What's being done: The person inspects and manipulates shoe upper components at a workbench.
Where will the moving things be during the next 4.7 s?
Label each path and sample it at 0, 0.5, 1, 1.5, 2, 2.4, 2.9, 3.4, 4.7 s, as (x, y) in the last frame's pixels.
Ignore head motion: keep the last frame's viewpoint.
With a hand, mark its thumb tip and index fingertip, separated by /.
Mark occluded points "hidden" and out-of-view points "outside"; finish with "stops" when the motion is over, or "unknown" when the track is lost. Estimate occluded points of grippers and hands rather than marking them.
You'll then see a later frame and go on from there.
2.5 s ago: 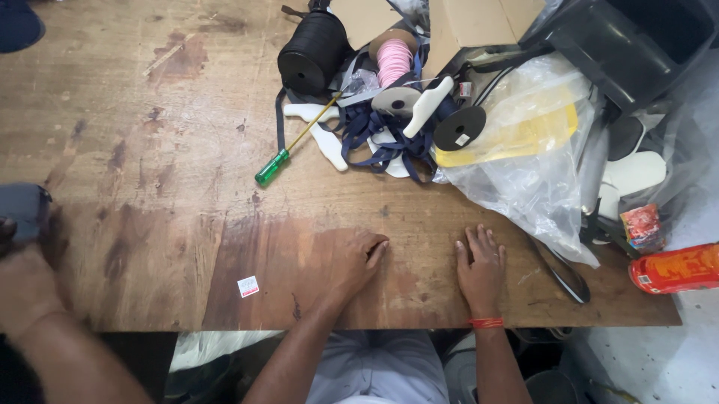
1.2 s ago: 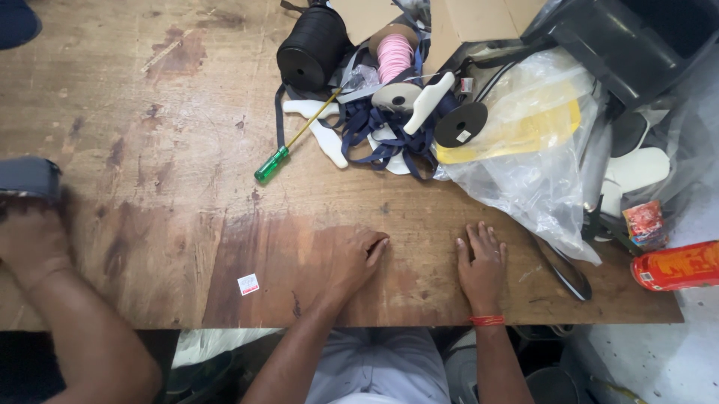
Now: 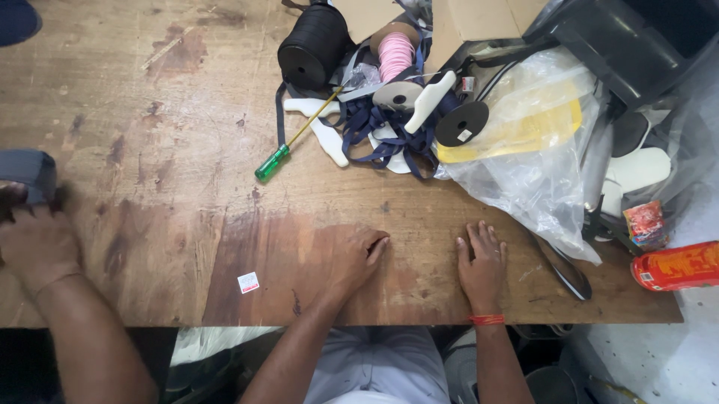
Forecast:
gray shoe upper with white logo: (26, 175) (26, 175) (26, 175) (26, 175) (26, 175) (26, 175) (26, 175) (26, 175) outside
left hand: (385, 240)/(385, 236) (385, 241)/(385, 237) (385, 240)/(385, 237) (385, 240)/(385, 236) (384, 240)/(385, 237) (385, 240)/(385, 237) (363, 209)/(365, 202) (246, 20)/(251, 28) outside
right hand: (459, 241)/(469, 226) (459, 241)/(469, 226) (460, 241)/(469, 226) (459, 241)/(469, 225) (459, 241)/(470, 225) (460, 241)/(470, 225) (458, 240)/(469, 224) (455, 257)/(473, 239) (466, 286)/(483, 276)

